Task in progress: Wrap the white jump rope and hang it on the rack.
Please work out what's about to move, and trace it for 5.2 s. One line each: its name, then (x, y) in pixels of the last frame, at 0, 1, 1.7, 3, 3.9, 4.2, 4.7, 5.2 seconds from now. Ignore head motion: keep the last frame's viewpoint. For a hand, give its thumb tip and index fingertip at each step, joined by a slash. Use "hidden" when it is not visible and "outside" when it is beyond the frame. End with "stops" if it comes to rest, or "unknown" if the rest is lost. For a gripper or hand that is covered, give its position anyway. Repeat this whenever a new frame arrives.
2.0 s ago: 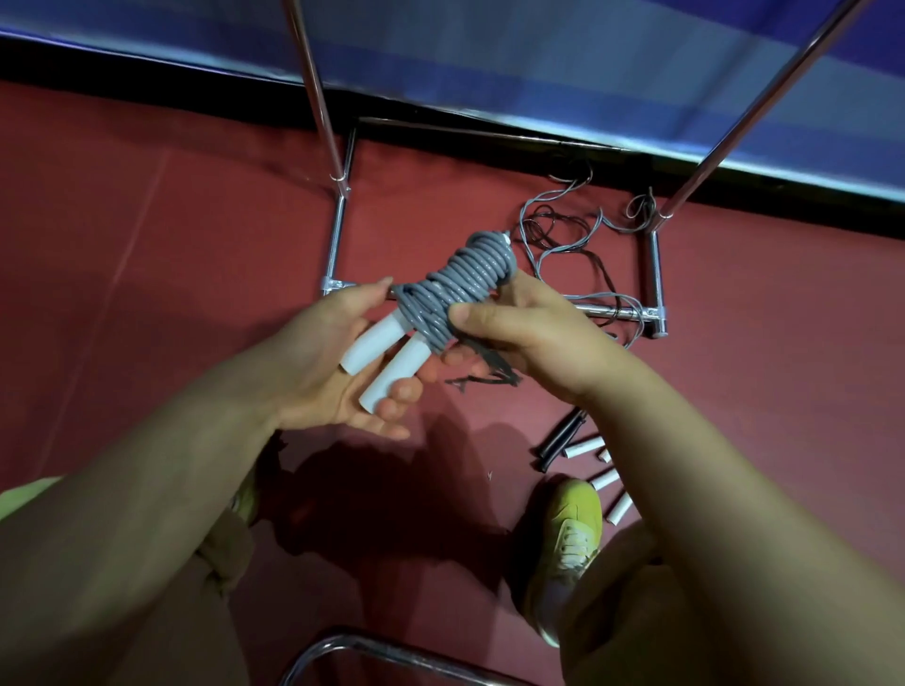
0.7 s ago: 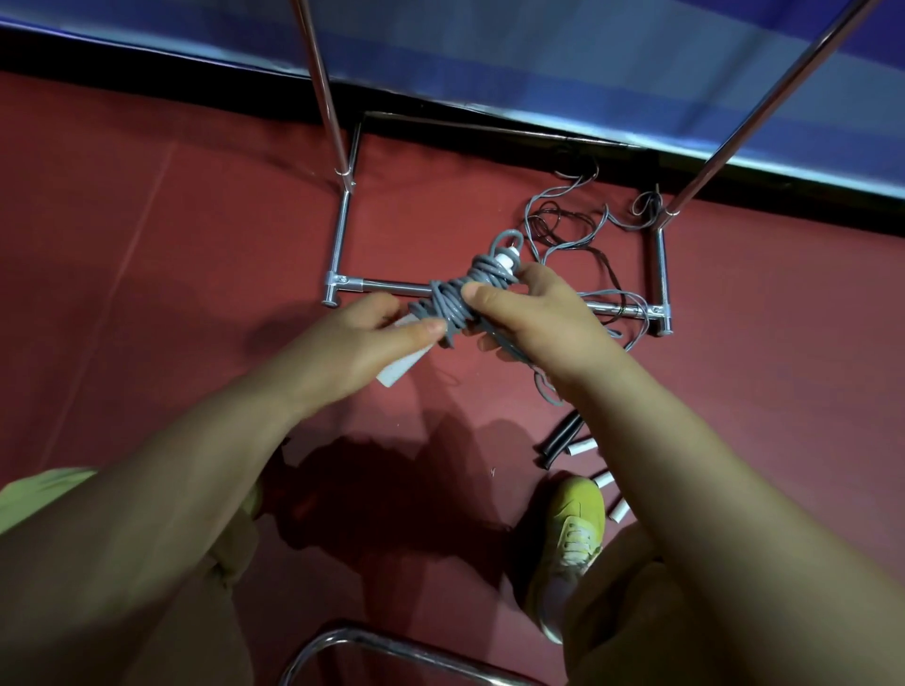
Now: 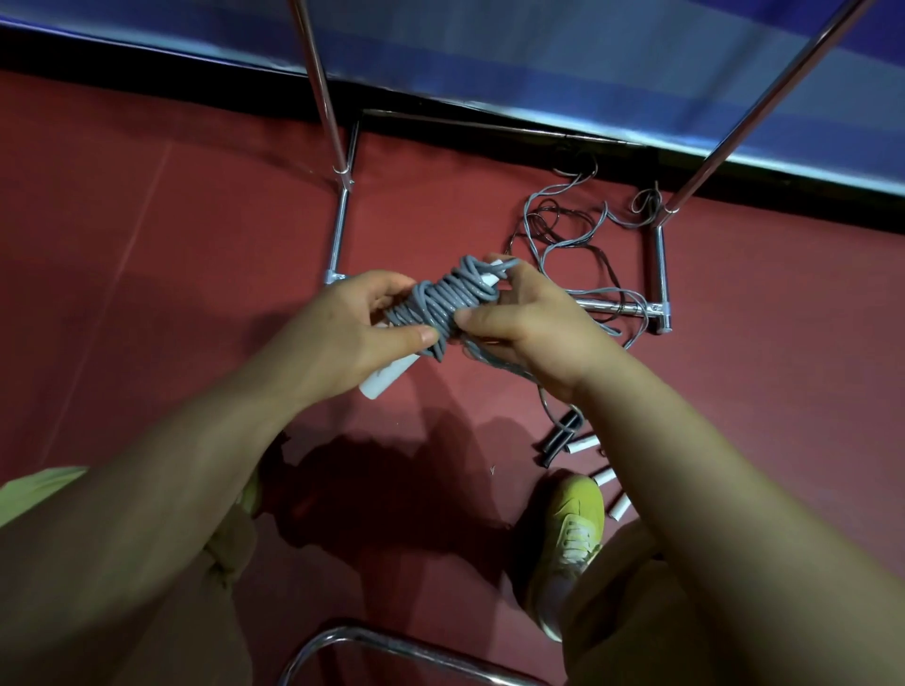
white-handled jump rope with gray cord: (436, 311) (427, 334) (441, 329) (413, 349) (406, 330) (411, 348) (433, 344) (430, 380)
left hand: (442, 341)/(439, 297) (444, 337)/(431, 305) (439, 331)/(460, 319) (438, 330)/(450, 312) (429, 305)/(445, 315) (438, 331)/(452, 328) (455, 354)/(472, 272) (461, 378)/(496, 300)
right hand: (451, 318)/(466, 268) (449, 326)/(462, 297) (452, 300)/(463, 271) (443, 311)/(463, 263) (478, 276)/(466, 252) (477, 271)/(486, 260) (485, 312)/(477, 311) (506, 323)/(495, 328)

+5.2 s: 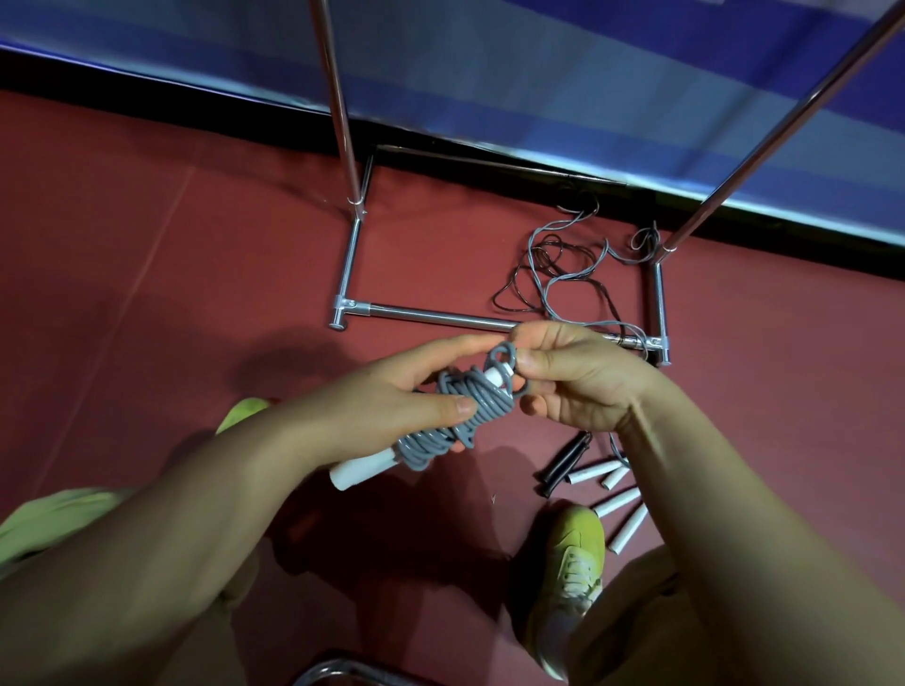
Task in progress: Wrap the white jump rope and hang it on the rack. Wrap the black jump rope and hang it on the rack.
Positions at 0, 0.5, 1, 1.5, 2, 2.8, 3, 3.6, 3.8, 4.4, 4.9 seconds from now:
white-handled jump rope with gray cord: (447, 410) (434, 399) (447, 401) (512, 378) outside hidden hidden hidden hidden hidden hidden
black jump rope: (564, 463) (564, 463) (564, 463) (564, 463) (564, 463) (564, 463) (564, 463) (564, 463) (564, 463) (564, 463) (523, 448)
left hand: (480, 411)/(514, 338) (466, 376)/(489, 325) (481, 387)/(496, 368) (557, 373)/(559, 363) unknown
right hand: (526, 363)/(512, 365) (494, 319)/(481, 319) (496, 304)/(504, 321) (627, 258)/(576, 280) unknown

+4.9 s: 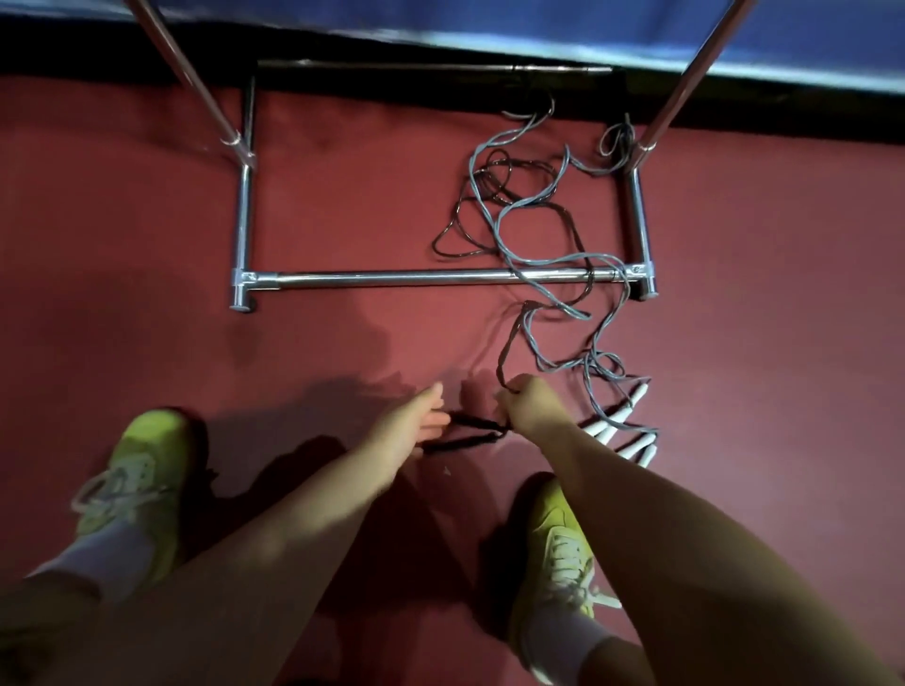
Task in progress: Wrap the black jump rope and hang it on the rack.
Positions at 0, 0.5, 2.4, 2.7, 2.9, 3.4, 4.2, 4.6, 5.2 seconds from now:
black jump rope: (478, 431) (361, 445) hidden hidden hidden hidden outside hidden hidden
left hand: (437, 386)/(451, 403) (357, 303)/(443, 355) unknown
right hand: (494, 392)/(499, 411) (442, 289)/(435, 316) unknown

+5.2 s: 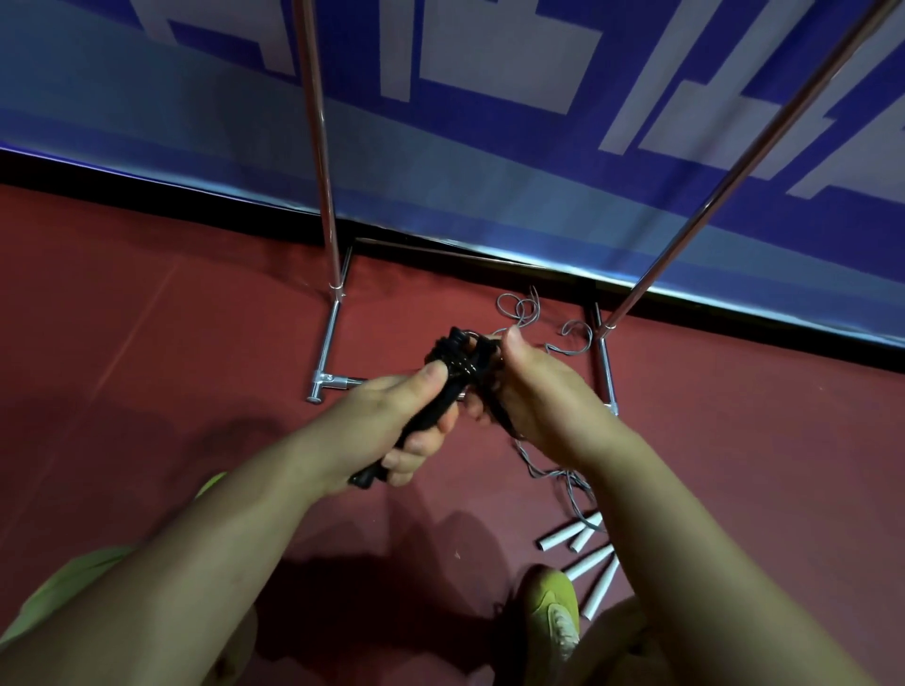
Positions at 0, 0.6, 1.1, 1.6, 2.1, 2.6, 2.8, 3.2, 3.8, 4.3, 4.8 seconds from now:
black jump rope: (447, 379) (441, 372) (436, 381) (436, 375) (430, 363) (446, 412) (476, 464) (480, 424) (434, 370) (437, 360) (430, 372)
left hand: (455, 363)/(453, 425) (430, 358)/(451, 402) (437, 394)/(421, 401) (431, 350)/(445, 417) (417, 342)/(436, 404) (428, 397)/(417, 451) (462, 447)/(439, 494) (468, 408)/(470, 493) (413, 363)/(433, 415) (407, 366)/(401, 398) (426, 396)/(406, 391)
right hand: (482, 326)/(440, 373) (467, 344)/(468, 392) (452, 358)/(442, 404) (462, 336)/(437, 372) (467, 347)/(493, 416) (469, 391)/(466, 400) (483, 404)/(493, 417) (545, 308)/(476, 377) (463, 335)/(436, 392) (457, 347)/(445, 417) (437, 355)/(470, 345)

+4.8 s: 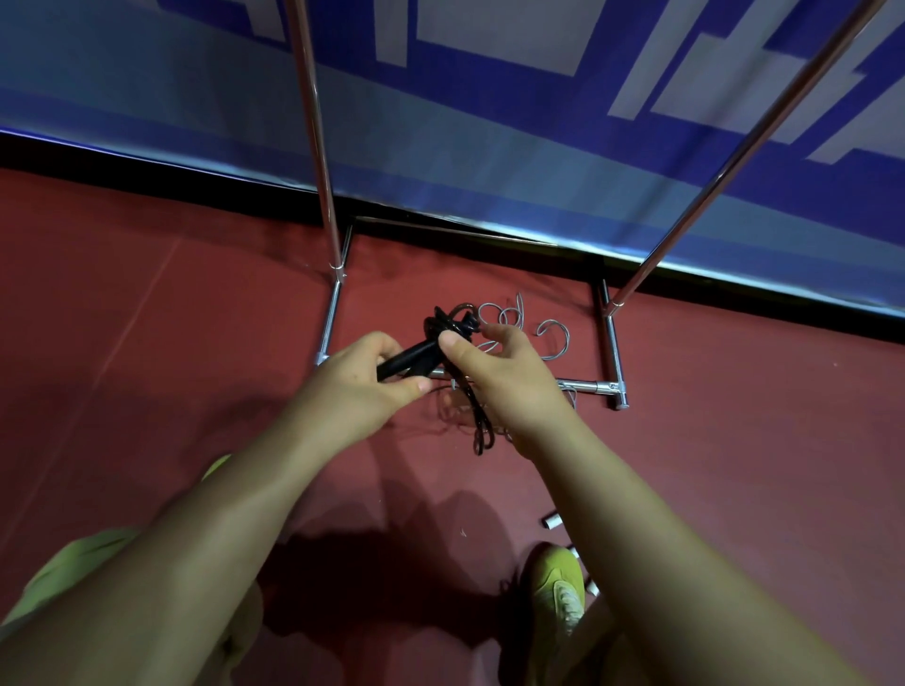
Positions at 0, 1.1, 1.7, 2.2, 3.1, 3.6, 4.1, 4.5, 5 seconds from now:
black jump rope: (431, 351) (440, 347) (439, 347) (435, 353) (445, 374) (440, 346) (441, 339) (441, 355) (444, 334)
left hand: (427, 375)/(407, 370) (421, 348)/(438, 404) (410, 346)/(424, 395) (420, 368)/(407, 373) (426, 362)/(417, 439) (408, 349)/(421, 404) (409, 353)/(402, 388) (429, 388)/(407, 383) (406, 334)/(451, 401)
right hand: (437, 333)/(472, 322) (458, 334)/(441, 326) (464, 331)/(487, 339) (455, 324)/(490, 321) (459, 369)/(447, 369) (467, 335)/(490, 375) (475, 318)/(486, 323) (452, 324)/(498, 311) (475, 322)/(484, 293)

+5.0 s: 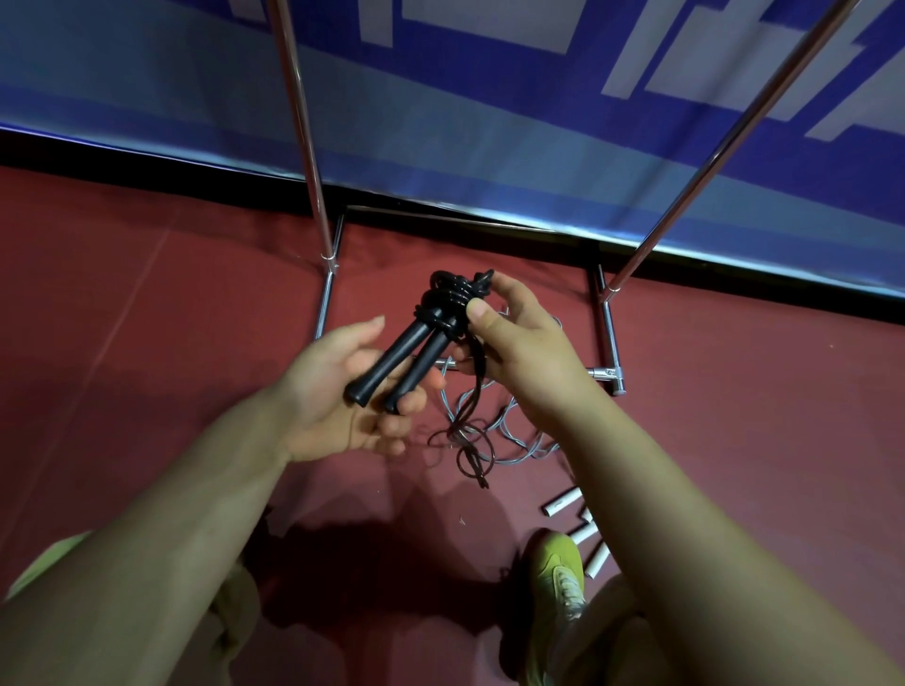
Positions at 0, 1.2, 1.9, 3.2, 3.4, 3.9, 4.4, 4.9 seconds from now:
black jump rope: (434, 322) (431, 340) (439, 331) (442, 324) (449, 314) (446, 330) (444, 316) (449, 334)
left hand: (395, 323)/(443, 391) (424, 371)/(399, 365) (419, 326)/(430, 406) (441, 354)/(452, 376) (403, 316)/(451, 385) (418, 322)/(440, 391) (417, 332)/(424, 364) (448, 377)/(423, 365)
right hand: (466, 309)/(475, 279) (429, 316)/(485, 279) (458, 310)/(485, 267) (456, 316)/(481, 273) (470, 300)/(473, 266) (462, 311)/(476, 296) (465, 310)/(459, 326) (450, 306)/(443, 348)

